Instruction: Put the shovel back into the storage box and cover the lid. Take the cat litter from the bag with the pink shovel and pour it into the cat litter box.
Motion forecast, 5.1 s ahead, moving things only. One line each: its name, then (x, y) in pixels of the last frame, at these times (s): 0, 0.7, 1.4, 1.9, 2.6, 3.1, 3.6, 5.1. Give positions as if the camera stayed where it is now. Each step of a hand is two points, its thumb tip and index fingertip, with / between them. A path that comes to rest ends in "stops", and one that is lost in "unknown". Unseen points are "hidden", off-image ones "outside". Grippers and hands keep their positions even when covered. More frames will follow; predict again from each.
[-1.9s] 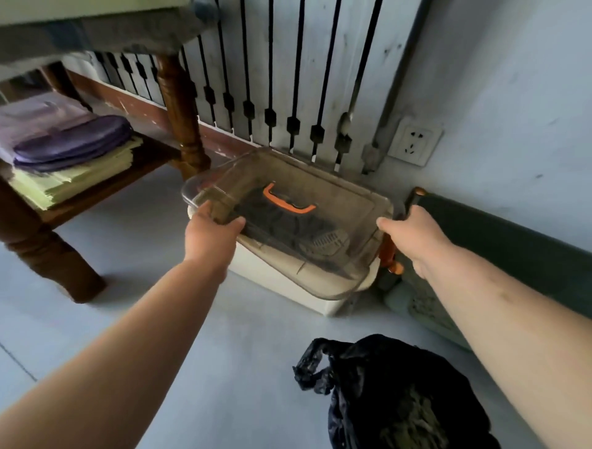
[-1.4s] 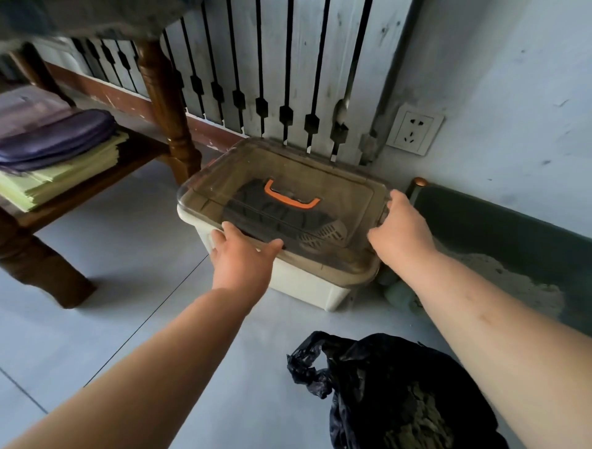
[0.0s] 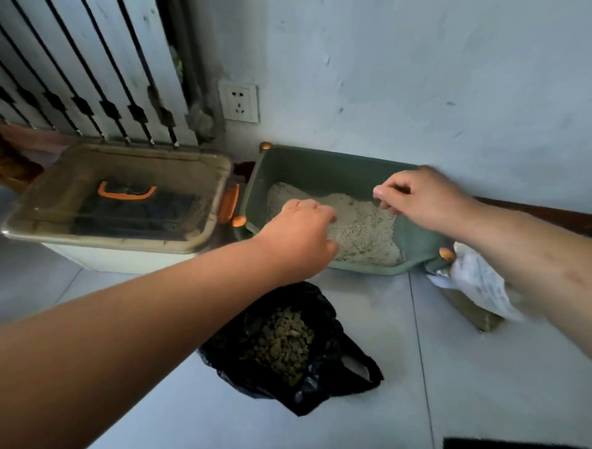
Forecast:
pink shovel with wooden handle: hidden (493, 261) (493, 261) (478, 258) (512, 269) (528, 286) (491, 262) (542, 277)
left hand: (336, 235)/(335, 209) (490, 251)/(456, 236) (486, 241)/(462, 231) (489, 244)/(461, 229) (486, 243)/(459, 235) (487, 243)/(462, 237) (474, 239)/(453, 228) (424, 234)/(407, 221)
right hand: (372, 186)/(376, 201) (560, 266)/(548, 266) (515, 258)/(510, 270) (497, 272)/(490, 275) (557, 293)/(542, 282) (586, 325)/(567, 315) (511, 278)/(508, 276) outside

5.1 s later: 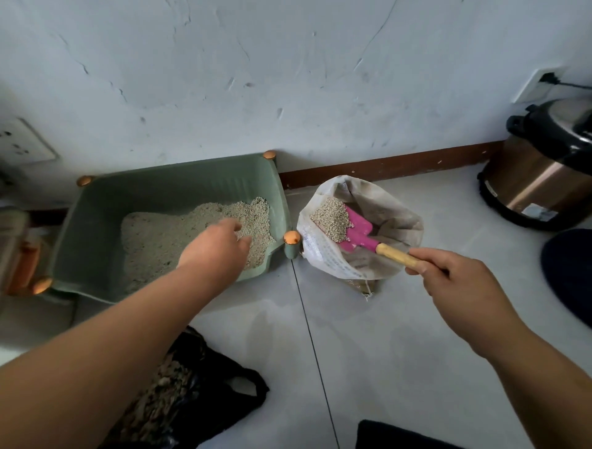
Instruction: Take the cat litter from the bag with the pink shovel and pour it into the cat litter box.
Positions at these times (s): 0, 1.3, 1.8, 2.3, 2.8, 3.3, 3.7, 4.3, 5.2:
pink shovel with wooden handle: (361, 237) (163, 251) (232, 248) (247, 224) (244, 224) (284, 210) (371, 253) (367, 238) (347, 220)
left hand: (248, 232)/(237, 222) (60, 257)/(54, 245) (85, 258)/(81, 245) (97, 256)/(93, 243) (100, 265)/(97, 252) (181, 280)/(183, 259) (273, 281)/(272, 259) (287, 273)/(284, 254) (302, 261)/(299, 243)
right hand: (421, 263)/(406, 251) (203, 238)/(205, 248) (272, 234)/(273, 241) (281, 223)/(278, 229) (283, 231)/(278, 228) (334, 210)/(321, 220) (442, 262)/(420, 265) (392, 221)/(386, 220) (361, 228)/(363, 246)

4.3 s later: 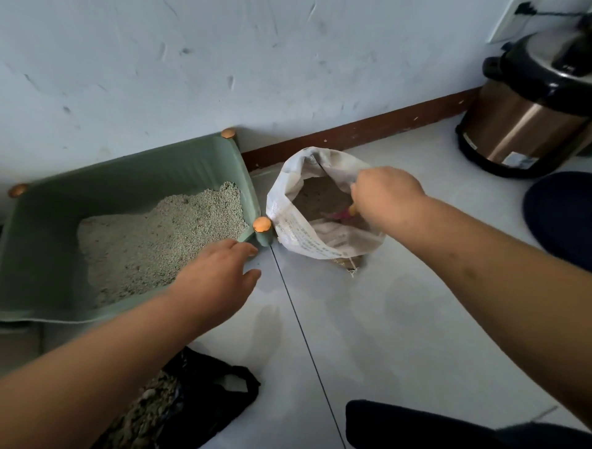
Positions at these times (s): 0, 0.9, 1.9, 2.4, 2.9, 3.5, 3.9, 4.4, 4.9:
pink shovel with wooden handle: (344, 214) (323, 196) (347, 217) (352, 223) (251, 229) (158, 245) (149, 238) (214, 197) (215, 191)
left hand: (259, 265)/(255, 244) (275, 249)/(271, 230) (269, 245)/(266, 225) (262, 248)/(258, 229) (181, 265)/(178, 243) (69, 300)/(70, 279) (55, 304)/(59, 282) (98, 289)/(99, 269) (122, 294)/(128, 274)
right hand: (368, 192)/(363, 191) (339, 202)/(342, 222) (389, 234)/(381, 236) (397, 245)/(389, 247) (297, 229)/(292, 231) (191, 230)/(203, 242) (185, 223)/(193, 235) (242, 191)/(248, 190) (253, 191)/(262, 213)

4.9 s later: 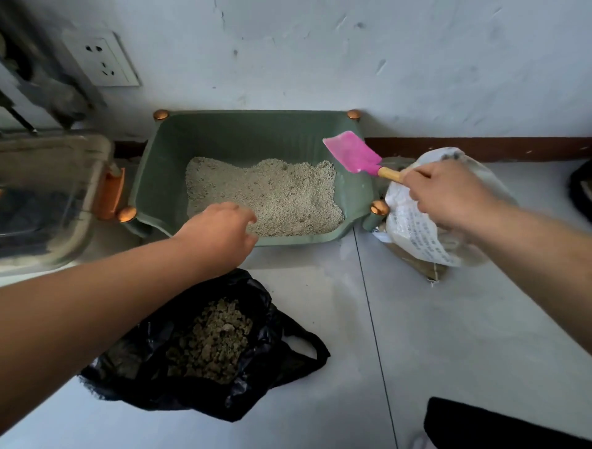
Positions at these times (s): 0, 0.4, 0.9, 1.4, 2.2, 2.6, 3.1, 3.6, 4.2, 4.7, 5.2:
pink shovel with wooden handle: (365, 162) (469, 204) (448, 216) (427, 201) (473, 228) (492, 229) (402, 187) (338, 167) (258, 188) (340, 178) (314, 196)
left hand: (254, 230)/(254, 215) (323, 239)/(321, 218) (365, 239)/(363, 218) (352, 241)/(348, 221) (360, 234)/(358, 214) (342, 233)/(339, 212) (281, 227)/(277, 210) (230, 231)/(231, 211) (195, 238)/(197, 219) (214, 234)/(214, 214) (198, 245)/(200, 224)
right hand: (405, 172)/(405, 196) (533, 227)/(526, 251) (477, 214)/(478, 223) (439, 215)/(431, 217) (512, 254)/(499, 256) (540, 265)/(523, 262) (449, 209)/(436, 207) (361, 174)/(364, 192) (287, 193)/(297, 211) (363, 180)/(376, 199) (337, 196)/(342, 209)

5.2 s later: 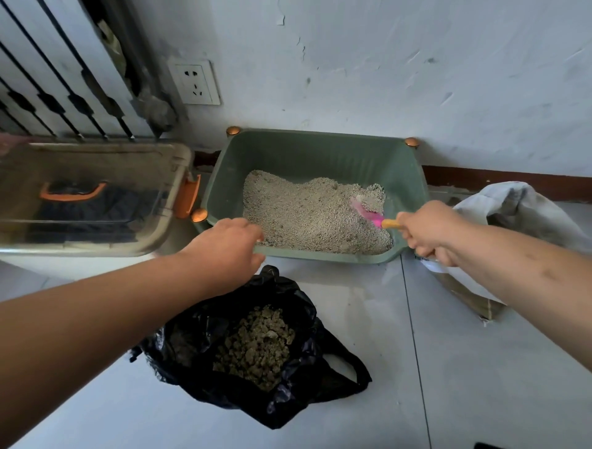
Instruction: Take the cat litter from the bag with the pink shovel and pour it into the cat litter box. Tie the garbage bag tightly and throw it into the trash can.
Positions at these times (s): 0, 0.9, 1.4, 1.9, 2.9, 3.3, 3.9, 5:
pink shovel with wooden handle: (372, 217) (477, 226) (509, 261) (499, 244) stops
black garbage bag: (252, 347) (252, 347) (252, 347) (252, 347) (258, 346) (264, 343) (272, 354) (263, 320)
left hand: (263, 250)/(264, 231) (351, 277)/(354, 255) (356, 281)/(357, 261) (337, 283)/(338, 261) (225, 346)/(189, 290) (212, 321)/(211, 320) (204, 352)/(184, 368) (278, 283)/(272, 229)
right hand: (395, 218)/(401, 231) (521, 277)/(506, 260) (543, 286)/(543, 306) (530, 253)/(515, 254) (303, 338)/(308, 347) (278, 312)/(287, 312) (331, 337)/(338, 334) (254, 213)/(251, 223)

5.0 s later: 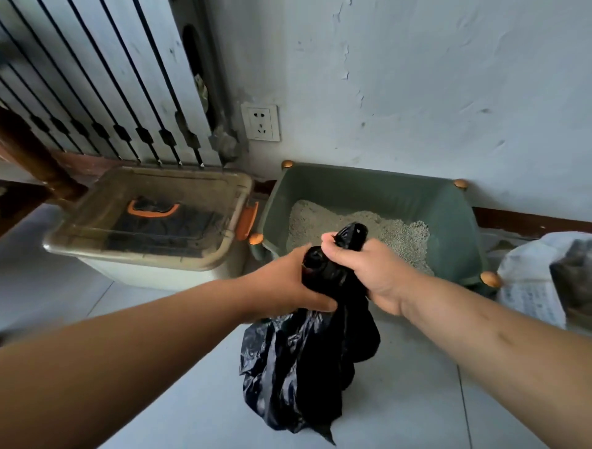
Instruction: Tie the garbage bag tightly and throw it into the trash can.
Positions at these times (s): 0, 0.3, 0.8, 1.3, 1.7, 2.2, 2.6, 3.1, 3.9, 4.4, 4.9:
black garbage bag: (307, 347) (307, 348) (294, 343) (297, 363) (291, 368) (301, 357) (337, 308) hidden hidden hidden hidden
left hand: (336, 310)/(328, 259) (291, 282)/(299, 289) (259, 272)/(270, 277) (302, 311)/(283, 298) (288, 350)/(301, 306) (287, 342)/(303, 317) (301, 313)/(337, 296) unknown
right hand: (319, 243)/(313, 252) (314, 285)/(308, 286) (333, 315)/(330, 310) (348, 327)/(355, 317) (309, 382)/(313, 313) (317, 357)/(314, 342) (355, 334)/(345, 327) unknown

